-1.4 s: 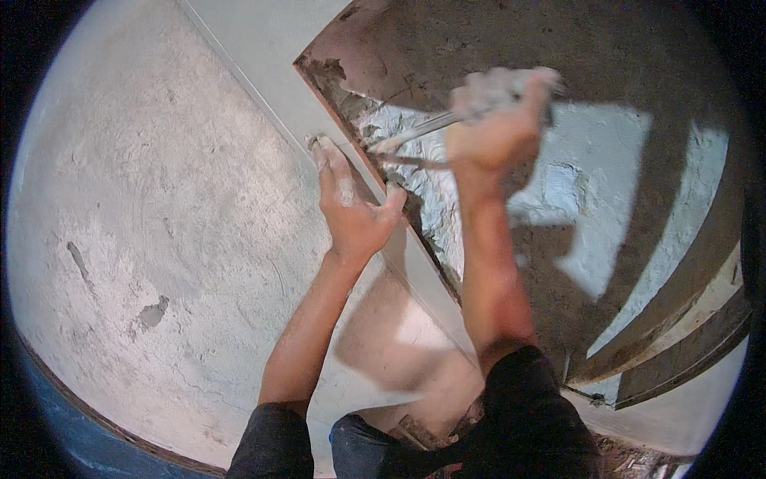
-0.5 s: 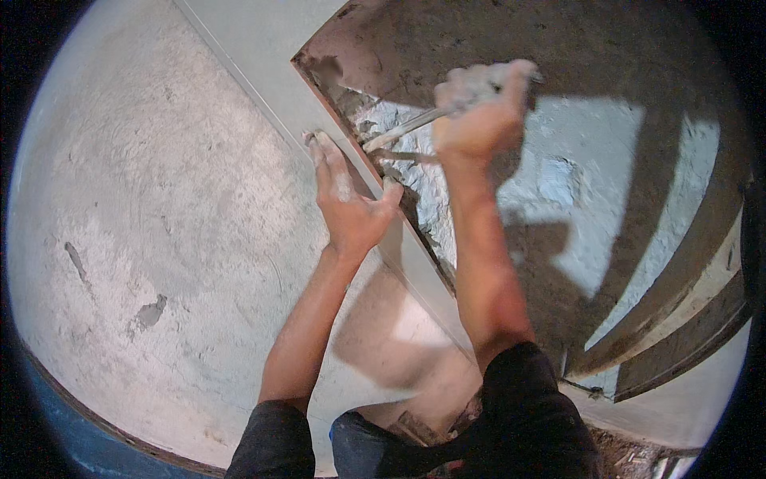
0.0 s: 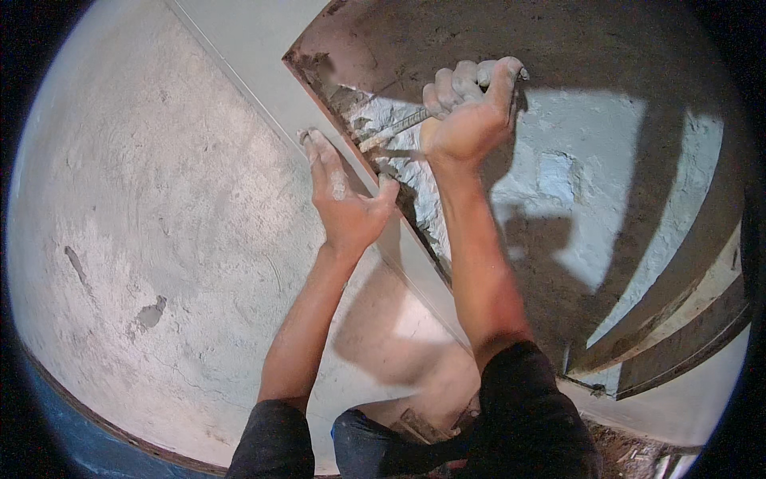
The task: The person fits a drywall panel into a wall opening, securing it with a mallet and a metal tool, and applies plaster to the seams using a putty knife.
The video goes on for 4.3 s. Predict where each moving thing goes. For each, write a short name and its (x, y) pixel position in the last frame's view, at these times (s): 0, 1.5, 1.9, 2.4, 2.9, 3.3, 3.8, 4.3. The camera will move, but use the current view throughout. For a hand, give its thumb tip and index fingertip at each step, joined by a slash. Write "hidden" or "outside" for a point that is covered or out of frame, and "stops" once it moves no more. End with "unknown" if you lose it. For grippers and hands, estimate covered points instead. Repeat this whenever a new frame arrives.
metal rebar rod: (426, 113) (444, 116) (436, 124) (461, 122) (459, 139) (463, 132) (450, 118) (422, 115)
right hand: (518, 59)/(487, 88) (538, 70)/(505, 97) (531, 68)/(501, 97) (556, 81)/(525, 106) (539, 88)/(514, 114) (545, 73)/(527, 105) (527, 62)/(510, 94) (501, 52)/(479, 87)

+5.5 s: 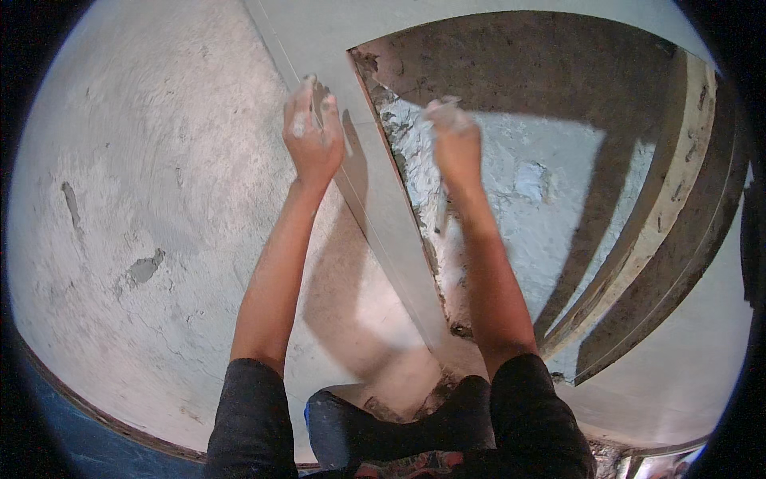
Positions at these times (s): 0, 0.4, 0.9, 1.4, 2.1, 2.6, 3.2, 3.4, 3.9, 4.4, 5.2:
metal rebar rod: (440, 180) (398, 147) (404, 144) (396, 148) (464, 303) (525, 376) hidden hidden hidden hidden hidden
left hand: (331, 98)/(312, 77) (336, 57)/(309, 40) (329, 57)/(300, 42) (312, 70)/(291, 59) (358, 144)/(336, 125) (392, 150)/(355, 121) (418, 189)/(398, 158) (426, 259)/(424, 248) (480, 320)/(478, 317) (486, 373)/(491, 364) (519, 394)/(527, 376)
right hand: (434, 107)/(429, 116) (372, 145)/(383, 140) (376, 142)/(391, 138) (369, 145)/(385, 142) (448, 297)/(454, 294) (513, 371)/(517, 371) (553, 457)/(558, 457) outside outside outside outside

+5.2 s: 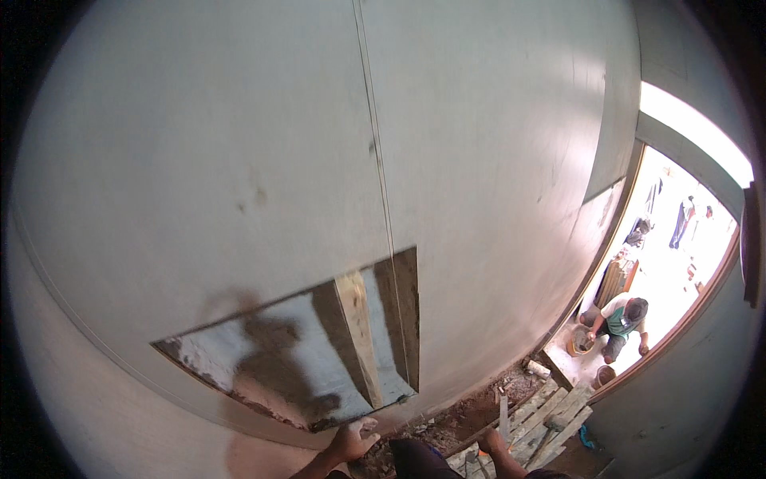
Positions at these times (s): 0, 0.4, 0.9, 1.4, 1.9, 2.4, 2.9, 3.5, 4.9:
left hand: (379, 436)/(375, 425) (381, 477)/(372, 459) outside/(335, 478) outside outside/(347, 466) outside (298, 457)/(286, 437) (313, 266)/(291, 254) (282, 322)/(267, 308)
right hand: (476, 437)/(485, 435) (421, 272)/(433, 275) (389, 236)/(404, 262) (383, 207)/(400, 234) (374, 115)/(386, 123) (363, 171)/(369, 121) (389, 284)/(403, 260) (251, 284)/(302, 272) (270, 255)/(288, 237)

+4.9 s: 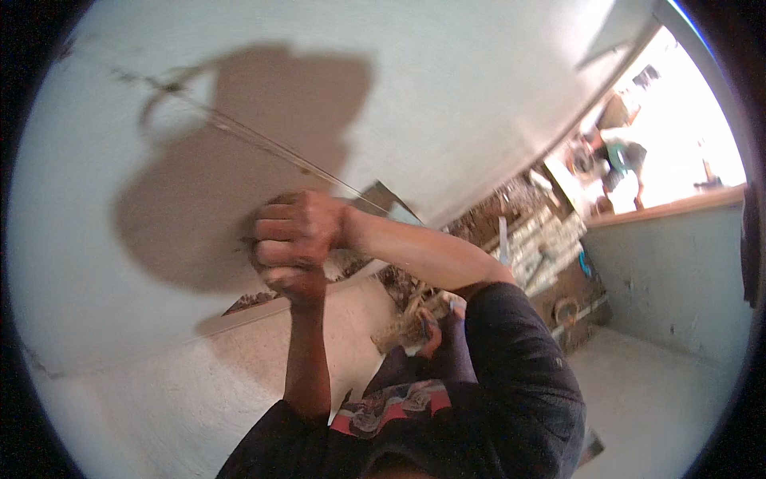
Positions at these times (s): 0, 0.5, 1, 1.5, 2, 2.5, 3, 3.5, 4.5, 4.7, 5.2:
rubber mallet with wooden handle: (544, 261) (544, 261) (540, 272) (538, 232) (523, 143) (333, 56) (399, 65) (339, 46) (348, 59) (463, 35) (340, 71)
left hand: (295, 250)/(280, 246) (275, 234)/(246, 240) (166, 246)/(150, 246) (268, 226)/(256, 234) (284, 211)/(286, 212) (291, 205)/(296, 208) (289, 206)/(290, 208) (293, 200)/(295, 202) (295, 205)/(300, 208) (286, 207)/(291, 210) (298, 206)/(301, 209)
right hand: (276, 275)/(279, 254) (492, 276)/(496, 276) (526, 281)/(533, 279) (538, 259)/(543, 262) (500, 211)/(498, 195) (395, 207)/(408, 182) (399, 264)/(398, 229) (390, 214)/(398, 189) (393, 231)/(401, 199) (412, 262)/(411, 224) (400, 231)/(407, 203)

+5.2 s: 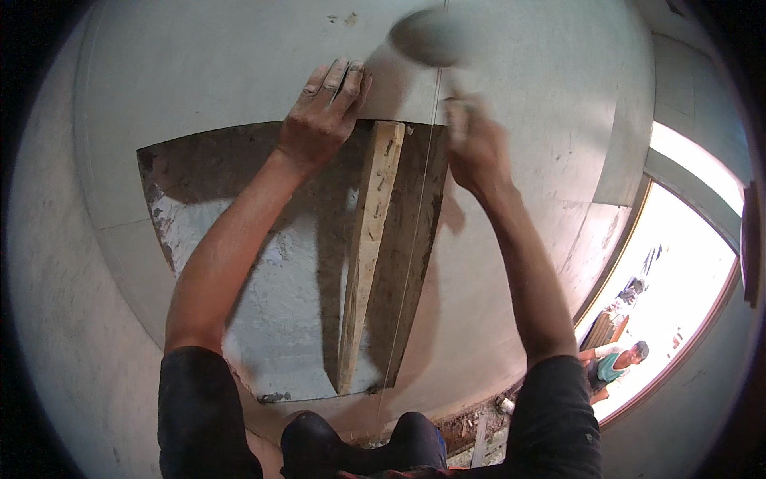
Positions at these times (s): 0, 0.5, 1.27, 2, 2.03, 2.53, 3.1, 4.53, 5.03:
rubber mallet with wooden handle: (443, 50) (585, 34) (459, 55) (464, 32) (471, 17) (534, 56) (514, 23) (535, 32) (466, 52)
left hand: (345, 104)/(367, 77) (334, 101)/(355, 75) (337, 101)/(357, 73) (333, 99)/(356, 72) (327, 97)/(349, 71) (338, 100)/(355, 73) (332, 100)/(353, 73) (337, 102)/(357, 73) (345, 102)/(363, 76)
right hand: (465, 100)/(473, 95) (503, 73)/(500, 75) (478, 105)/(480, 100) (477, 80)/(477, 89) (480, 72)/(479, 84) (482, 95)/(481, 86) (488, 73)/(485, 83) (495, 69)/(490, 77) (461, 106)/(469, 119)

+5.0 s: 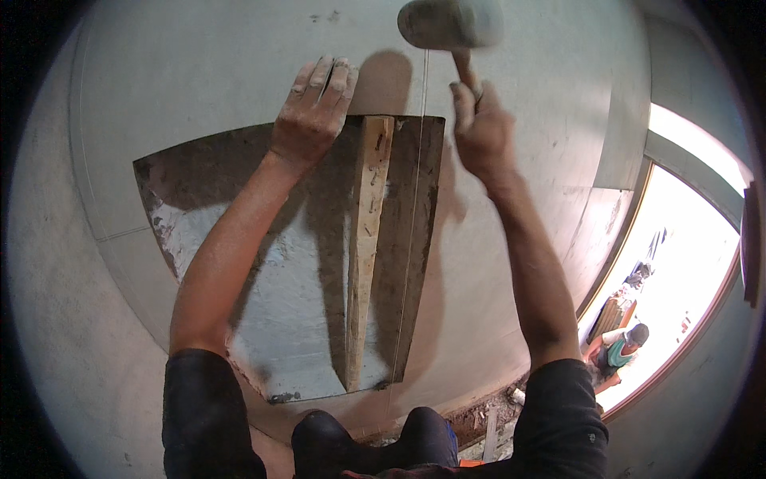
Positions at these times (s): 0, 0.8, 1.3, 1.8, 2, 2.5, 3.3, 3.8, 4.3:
rubber mallet with wooden handle: (456, 38) (467, 29) (511, 133) (511, 268) (504, 284) (514, 295) (461, 296) (354, 289) (169, 96)
left hand: (338, 97)/(354, 70) (332, 95)/(345, 68) (321, 103)/(345, 69) (394, 74)/(394, 28) (422, 75)/(411, 19) (359, 79)/(328, 34) (173, 237)/(135, 214) stops
right hand: (455, 93)/(464, 107) (465, 78)/(473, 94) (502, 181)/(499, 188) (499, 299)/(490, 307) (492, 313)/(485, 319) (499, 322)/(498, 331) (452, 327)/(441, 329) (351, 325)/(352, 317) (193, 151)/(214, 139)

